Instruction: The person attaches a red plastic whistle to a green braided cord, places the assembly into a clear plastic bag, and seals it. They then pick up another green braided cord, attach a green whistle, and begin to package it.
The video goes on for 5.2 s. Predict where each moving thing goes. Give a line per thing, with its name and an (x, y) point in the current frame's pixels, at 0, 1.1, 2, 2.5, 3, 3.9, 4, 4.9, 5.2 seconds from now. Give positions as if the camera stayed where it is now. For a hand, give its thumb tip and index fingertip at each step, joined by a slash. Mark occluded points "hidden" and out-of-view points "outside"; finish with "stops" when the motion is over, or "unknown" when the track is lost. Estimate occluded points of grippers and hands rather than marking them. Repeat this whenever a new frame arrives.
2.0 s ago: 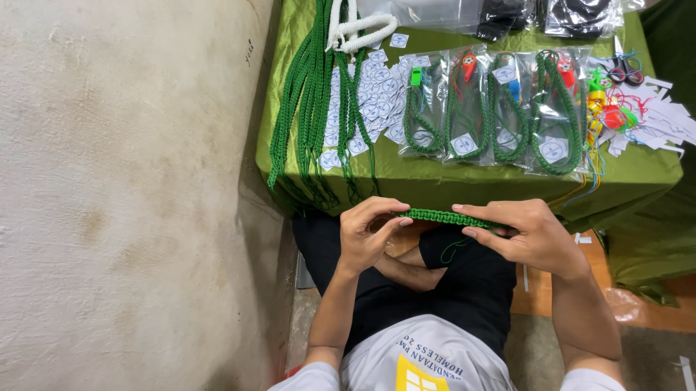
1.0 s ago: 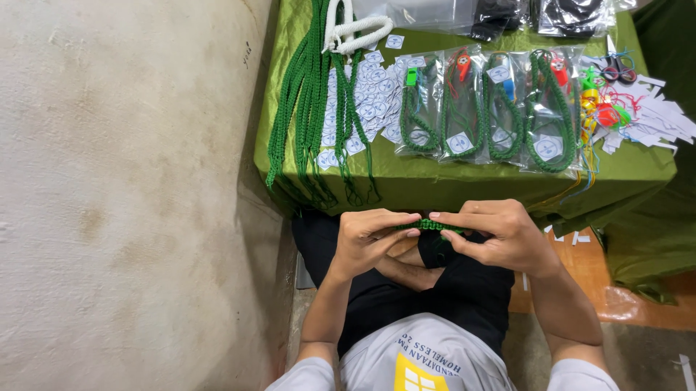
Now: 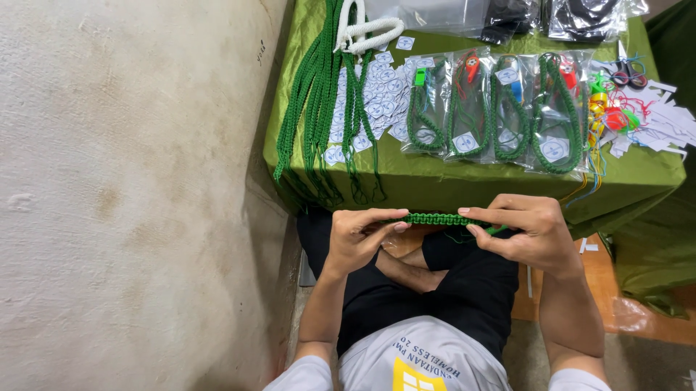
green braided cord: (437, 219) (446, 211) (440, 209) (442, 207) (439, 202) (432, 200) (427, 199) (421, 190) (418, 188)
left hand: (400, 226)/(403, 210) (385, 214)/(387, 201) (428, 224)/(428, 194) (431, 215)/(430, 198) (396, 207)/(394, 190) (367, 201)/(364, 185) (357, 198)/(354, 182) (330, 186)/(325, 171) (317, 182)/(314, 169)
right hand: (475, 230)/(465, 211) (493, 226)/(486, 205) (474, 222)/(468, 204) (477, 215)/(471, 207) (496, 223)/(490, 199) (505, 225)/(501, 202) (510, 224)/(509, 202) (528, 223)/(529, 199) (531, 220)/(534, 197)

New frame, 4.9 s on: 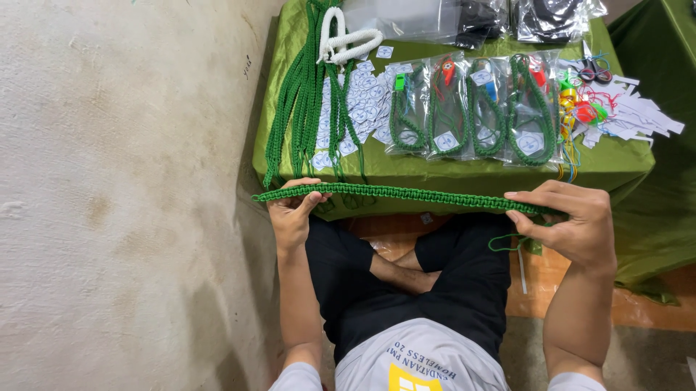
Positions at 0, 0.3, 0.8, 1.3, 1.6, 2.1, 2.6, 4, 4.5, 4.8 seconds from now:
green braided cord: (408, 193) (405, 191) (399, 190) (394, 190) (395, 199) (394, 226) (448, 242) (453, 252) (452, 246) (449, 248)
left hand: (319, 195)/(314, 181) (307, 192)/(303, 180) (284, 185)/(286, 177) (282, 184)/(281, 177) (272, 189)/(281, 186) (270, 215)/(289, 199) (447, 252)/(446, 223) (440, 254)/(442, 243) (428, 248)/(430, 235) (434, 249)/(436, 239)
right hand: (513, 218)/(511, 195) (516, 216)/(516, 193) (532, 215)/(537, 194) (530, 213)/(536, 198) (527, 201)/(533, 196) (501, 222)/(508, 207) (462, 238)/(462, 245) (465, 256)/(469, 248) (475, 250)/(478, 238) (449, 257)/(447, 237)

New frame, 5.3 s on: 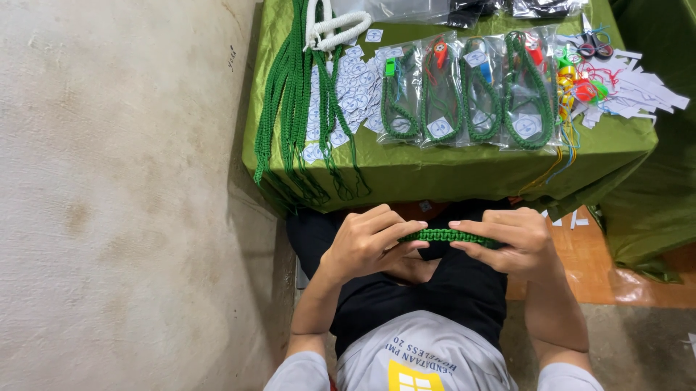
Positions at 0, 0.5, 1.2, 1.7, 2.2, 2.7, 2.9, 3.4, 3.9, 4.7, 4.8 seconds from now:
left hand: (425, 237)/(425, 224) (416, 235)/(417, 223) (399, 230)/(399, 218) (420, 236)/(419, 225) (420, 239)/(417, 227) (398, 233)/(400, 221) (396, 231)/(395, 220) (412, 238)/(410, 225) (413, 237)/(411, 226) (396, 232)/(395, 224) (398, 232)/(397, 225)
right hand: (456, 238)/(454, 229) (470, 240)/(470, 226) (496, 240)/(500, 218) (444, 244)/(441, 227) (447, 238)/(445, 230) (484, 237)/(480, 219) (496, 235)/(494, 217) (462, 249)/(455, 224) (452, 236)/(450, 228) (492, 240)/(489, 221) (491, 240)/(489, 220)

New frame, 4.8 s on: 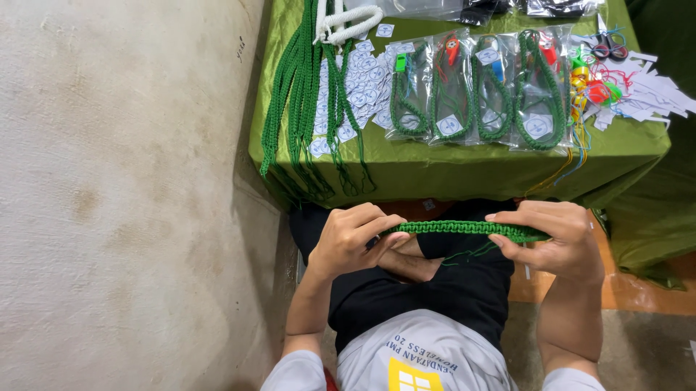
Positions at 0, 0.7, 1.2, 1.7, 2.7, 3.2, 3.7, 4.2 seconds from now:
green braided cord: (446, 226) (435, 236) (437, 228) (438, 216) (434, 224) (426, 231) (389, 242) (397, 244)
left hand: (403, 231)/(402, 223) (421, 237)/(419, 229) (405, 230)/(404, 220) (394, 221)/(399, 206) (406, 229)/(404, 214) (416, 236)/(410, 221) (391, 211)/(403, 211) (403, 221)/(414, 220)
right hand: (495, 240)/(493, 221) (448, 239)/(447, 231) (472, 237)/(473, 222) (476, 230)/(477, 210) (461, 237)/(459, 213) (440, 237)/(436, 224) (533, 172)/(535, 157) (632, 92)/(642, 93)

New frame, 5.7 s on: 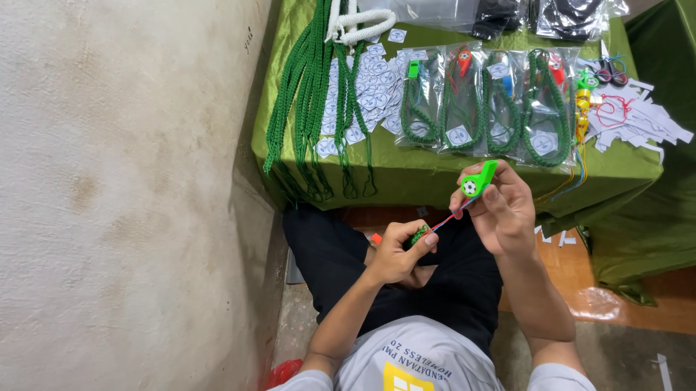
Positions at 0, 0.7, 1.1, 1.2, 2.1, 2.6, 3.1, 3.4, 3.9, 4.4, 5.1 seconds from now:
green braided cord: (419, 235) (394, 230) (395, 226) (397, 227) (406, 228) (414, 223) (416, 220) (415, 217) (407, 234) (387, 222) (411, 198)
green whistle with red string: (478, 180) (568, 206) (632, 224) (650, 229) (483, 250) (664, 132) (517, 175) (457, 198) (498, 172) (607, 186) (453, 231)
red whistle with blue string: (376, 239) (411, 248) (425, 250) (429, 251) (463, 257) (625, 139) (626, 89) stops
left hand: (436, 236)/(436, 252) (412, 233)/(404, 244) (412, 228)/(411, 238) (413, 229)/(414, 239) (427, 228)/(428, 242) (414, 230)/(433, 231) (415, 229)/(434, 227) (424, 220)/(431, 234) (438, 242)/(414, 252) (416, 233)/(388, 236) (443, 208)/(415, 223)

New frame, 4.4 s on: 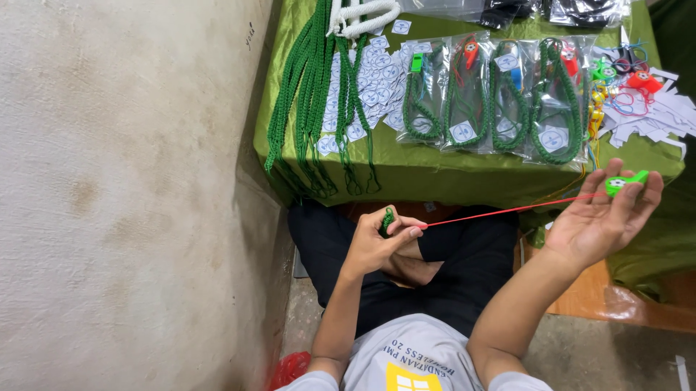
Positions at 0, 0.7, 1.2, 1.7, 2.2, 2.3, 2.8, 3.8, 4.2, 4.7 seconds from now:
green braided cord: (387, 222) (411, 198) (407, 200) (399, 194) (416, 198) (419, 200) (423, 204) (429, 207) stops
green whistle with red string: (623, 182) (456, 231) (421, 228) (468, 233) (463, 232) (404, 248) (405, 252) hidden hidden (428, 235)
left hand: (418, 233)/(388, 236) (444, 208)/(415, 224) (436, 206)/(415, 225) (428, 202)/(415, 213) (414, 200)/(426, 222) (415, 203)/(427, 225) (415, 205)/(426, 232) (423, 210)/(424, 240) stops
right hand: (633, 190)/(655, 179) (468, 218)/(460, 198) (440, 214)/(437, 201) (443, 209)/(442, 199) (457, 197)/(462, 189) (456, 198)/(461, 190) (454, 203)/(451, 197) (442, 200)/(443, 192) (438, 198)/(441, 190) (432, 208)/(435, 201)

